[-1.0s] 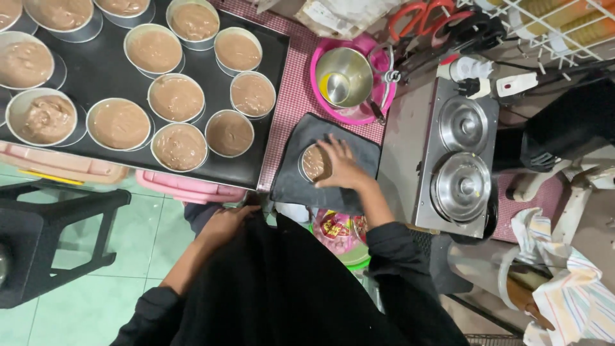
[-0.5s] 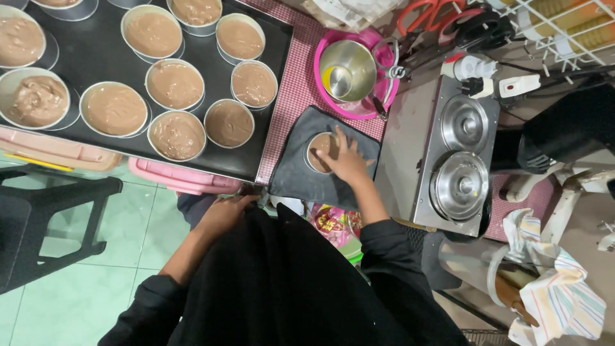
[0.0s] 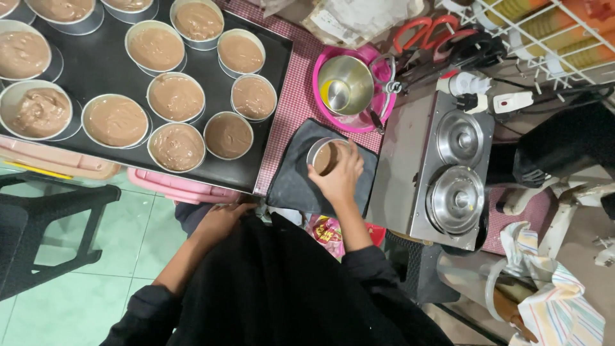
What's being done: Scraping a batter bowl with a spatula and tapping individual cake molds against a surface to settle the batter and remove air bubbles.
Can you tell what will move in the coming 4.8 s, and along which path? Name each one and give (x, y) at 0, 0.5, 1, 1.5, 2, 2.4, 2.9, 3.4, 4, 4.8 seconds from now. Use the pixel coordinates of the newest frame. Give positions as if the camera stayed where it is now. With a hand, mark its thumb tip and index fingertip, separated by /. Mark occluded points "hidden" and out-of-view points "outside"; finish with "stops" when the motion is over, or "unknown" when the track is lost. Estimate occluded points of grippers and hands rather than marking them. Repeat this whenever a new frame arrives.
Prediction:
round metal cake mold with chocolate batter: (327, 157) (321, 162) (323, 158) (325, 156) (318, 162) (322, 159) (327, 165) (87, 63) (98, 72) (98, 72)
round metal cake mold with lumpy chocolate batter: (37, 111) (37, 111) (37, 111) (37, 111) (37, 111) (37, 111) (37, 111) (37, 111) (37, 111) (253, 128)
left hand: (239, 221)/(252, 205) (242, 215)/(253, 204) (234, 216)/(249, 204) (238, 219)/(249, 206) (236, 223)/(249, 207) (233, 224)/(248, 206) (171, 231)/(178, 214) (126, 234)/(132, 217) (73, 239)/(88, 218) (82, 206)/(99, 186)
right hand: (308, 169)/(337, 143) (304, 172)/(331, 149) (306, 166)/(333, 145) (309, 165)/(342, 143) (298, 174)/(330, 144) (306, 166)/(334, 146) (311, 170)/(338, 150) (95, 91)/(74, 18) (69, 126)/(55, 63) (240, 140)/(276, 107)

